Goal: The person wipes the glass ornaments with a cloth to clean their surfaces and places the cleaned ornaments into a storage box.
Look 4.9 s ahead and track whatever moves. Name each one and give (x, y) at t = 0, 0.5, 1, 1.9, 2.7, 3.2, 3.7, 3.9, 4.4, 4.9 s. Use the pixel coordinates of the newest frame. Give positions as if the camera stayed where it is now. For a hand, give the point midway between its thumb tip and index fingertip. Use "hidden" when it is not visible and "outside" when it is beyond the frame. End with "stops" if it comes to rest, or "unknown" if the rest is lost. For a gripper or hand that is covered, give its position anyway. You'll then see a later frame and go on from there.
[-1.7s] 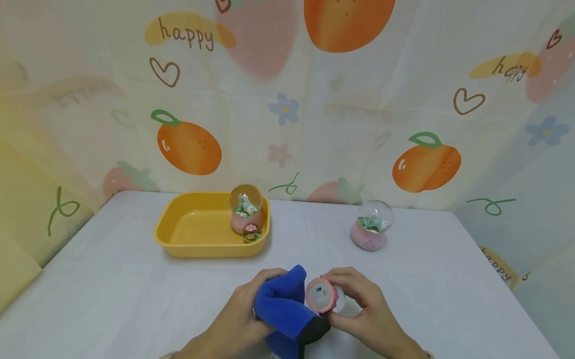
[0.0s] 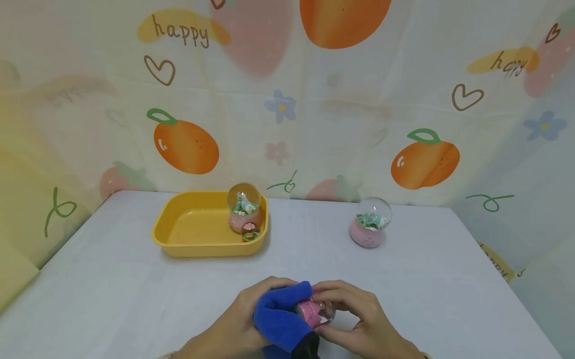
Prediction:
small snow globe with bright pink base: (315, 312) (316, 308) (318, 298) (314, 312) (313, 316) (313, 311) (317, 318) (315, 315) (317, 322) (314, 315)
left hand: (290, 307) (285, 298) (288, 292) (294, 307) stops
right hand: (310, 313) (314, 307) (316, 295) (311, 313) (311, 319) (309, 311) (308, 316) (309, 316) (310, 326) (312, 321)

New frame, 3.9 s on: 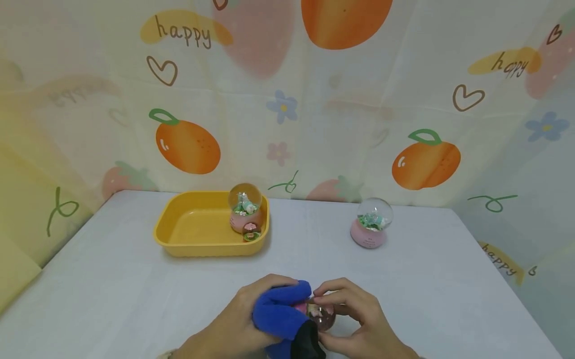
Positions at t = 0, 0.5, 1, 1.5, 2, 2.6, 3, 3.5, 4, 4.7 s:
right hand: (310, 316) (310, 325) (312, 320) (311, 304) (311, 314) (310, 317) (312, 307) (308, 313) (309, 323) (312, 328)

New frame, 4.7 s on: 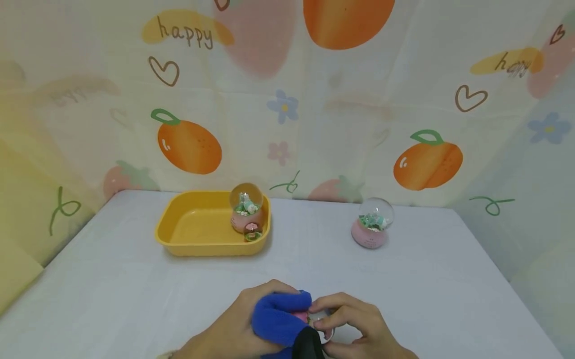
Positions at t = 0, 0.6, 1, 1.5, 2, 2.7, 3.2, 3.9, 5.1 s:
blue cloth with black trim: (282, 324) (285, 317) (271, 306) (269, 320) (272, 326) (272, 327) (275, 329) (278, 331) (279, 331)
small snow globe with bright pink base: (314, 324) (317, 311) (317, 284) (292, 251) (260, 231) (234, 228) (229, 229) (228, 232) (229, 234)
left hand: (293, 314) (289, 302) (274, 290) (277, 306) (280, 320) (280, 325) (282, 326) (286, 330) (286, 331)
right hand: (314, 329) (312, 316) (314, 289) (289, 253) (256, 232) (227, 227) (221, 227) (221, 230) (237, 225)

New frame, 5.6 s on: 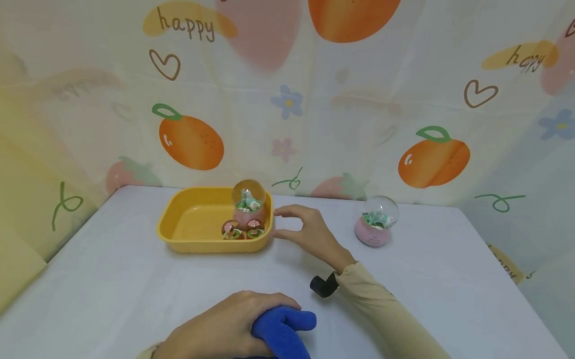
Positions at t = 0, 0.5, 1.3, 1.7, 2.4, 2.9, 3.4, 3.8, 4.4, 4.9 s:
blue cloth with black trim: (283, 331) (283, 331) (283, 331) (283, 329) (274, 303) (276, 305) (277, 305) (276, 300) (272, 288) (271, 283)
large snow globe with pale pink base: (376, 221) (376, 221) (376, 221) (376, 221) (376, 222) (376, 221) (377, 221) (371, 222) (356, 224) (339, 248)
left hand: (290, 330) (290, 331) (290, 330) (289, 325) (275, 288) (277, 291) (277, 291) (273, 283) (268, 269) (265, 265)
right hand: (268, 224) (290, 228) (325, 223) (349, 211) (368, 207) (371, 214) (367, 217) (363, 221) (347, 225) (330, 249)

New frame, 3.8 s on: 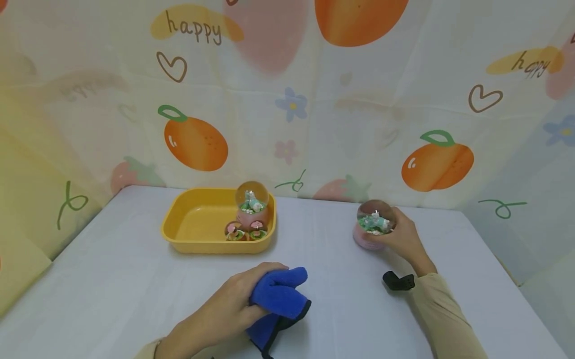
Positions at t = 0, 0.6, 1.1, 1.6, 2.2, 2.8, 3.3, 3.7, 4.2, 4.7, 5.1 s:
blue cloth with black trim: (279, 301) (275, 290) (274, 284) (274, 285) (279, 296) (272, 293) (282, 301) (279, 302) (283, 303) (279, 295) (277, 300)
large snow globe with pale pink base: (375, 224) (360, 226) (342, 250) (326, 267) (317, 276) (317, 276) (312, 290) (311, 296) (309, 293) (311, 290) (311, 297)
left hand: (276, 285) (272, 271) (268, 266) (269, 266) (277, 280) (270, 275) (282, 280) (280, 280) (288, 285) (277, 277) (280, 281)
right hand: (366, 223) (350, 228) (333, 251) (317, 269) (309, 277) (306, 278) (300, 290) (297, 295) (298, 290) (298, 291) (295, 297)

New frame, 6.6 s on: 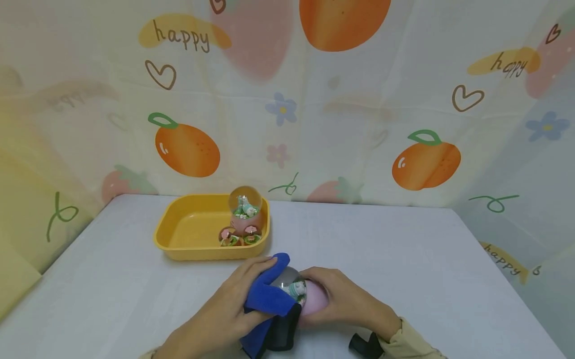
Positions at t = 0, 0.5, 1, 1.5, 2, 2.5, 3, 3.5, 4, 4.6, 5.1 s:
large snow globe with pale pink base: (300, 293) (301, 293) (298, 289) (301, 288) (301, 288) (302, 291) (303, 288) (306, 276) (301, 287) (299, 295) (302, 285)
left hand: (275, 282) (269, 280) (272, 280) (274, 279) (272, 276) (268, 273) (268, 274) (267, 272) (276, 283) (274, 278) (275, 278)
right hand: (289, 298) (289, 299) (289, 297) (292, 292) (294, 290) (294, 292) (297, 287) (300, 279) (294, 288) (291, 295) (296, 287)

